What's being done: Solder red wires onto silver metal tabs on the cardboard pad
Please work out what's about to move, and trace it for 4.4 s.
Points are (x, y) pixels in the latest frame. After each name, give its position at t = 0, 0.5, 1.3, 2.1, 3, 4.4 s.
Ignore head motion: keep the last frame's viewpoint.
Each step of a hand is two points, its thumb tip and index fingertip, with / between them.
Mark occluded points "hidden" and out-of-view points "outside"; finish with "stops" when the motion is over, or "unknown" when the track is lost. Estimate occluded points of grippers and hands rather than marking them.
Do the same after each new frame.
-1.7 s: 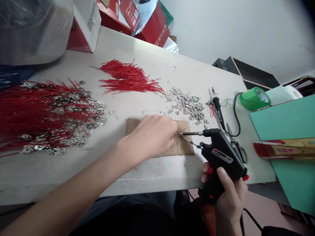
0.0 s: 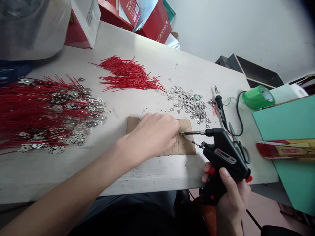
black and red soldering gun: (224, 157) (225, 157) (226, 158) (226, 158) (227, 159) (233, 160)
right hand: (220, 167)/(214, 161) (221, 168)/(211, 166) (222, 168)/(212, 164) (222, 169)/(211, 165) (222, 169)/(213, 164) (230, 170)/(219, 163)

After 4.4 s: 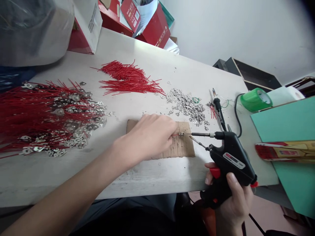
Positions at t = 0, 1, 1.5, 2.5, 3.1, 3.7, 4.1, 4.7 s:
black and red soldering gun: (232, 163) (226, 164) (220, 164) hidden hidden outside (235, 84) (227, 83)
short red wire: (175, 134) (175, 137) (174, 137) (169, 131) hidden hidden hidden hidden
left hand: (166, 134)/(168, 139) (167, 132)/(172, 138) (166, 132)/(171, 139) (160, 126)/(162, 131) outside/(7, 106) (164, 101)/(168, 95) (162, 96)/(165, 96) (163, 96)/(168, 94)
right hand: (229, 172)/(218, 165) (223, 175)/(211, 167) (217, 173)/(206, 169) unknown

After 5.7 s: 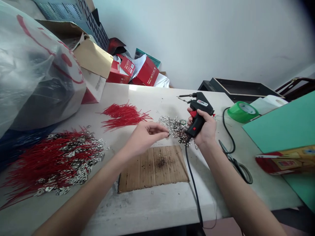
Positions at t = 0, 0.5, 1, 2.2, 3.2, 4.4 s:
silver metal tab: (169, 134) (175, 156) (174, 156) (166, 157) (165, 157) (166, 161)
left hand: (170, 135)/(169, 134) (173, 157)/(174, 161) (171, 155)/(172, 159) (165, 156)/(163, 160) (164, 156)/(162, 162) (164, 158)/(161, 164)

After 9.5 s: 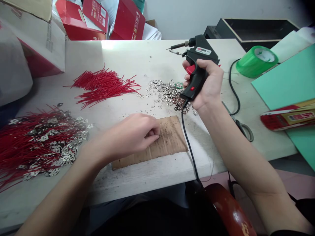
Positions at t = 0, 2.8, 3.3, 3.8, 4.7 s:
silver metal tab: (158, 136) (165, 137) stops
left hand: (157, 134)/(156, 140) (160, 121)/(160, 119) (113, 94)/(117, 98) (111, 95)/(113, 97) (134, 126)/(140, 130)

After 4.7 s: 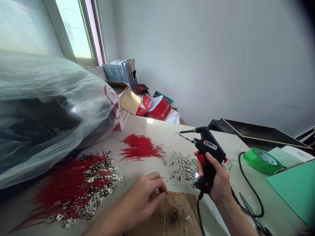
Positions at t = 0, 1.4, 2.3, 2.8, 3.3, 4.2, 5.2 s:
black and red soldering gun: (209, 151) outside outside outside outside outside outside
short red wire: (173, 193) (186, 221) outside (183, 219) (187, 219) stops
left hand: (163, 193)/(167, 199) (183, 223)/(182, 226) outside (179, 219)/(176, 223) (184, 220)/(183, 222) stops
right hand: (206, 152)/(198, 153) outside outside outside outside outside outside

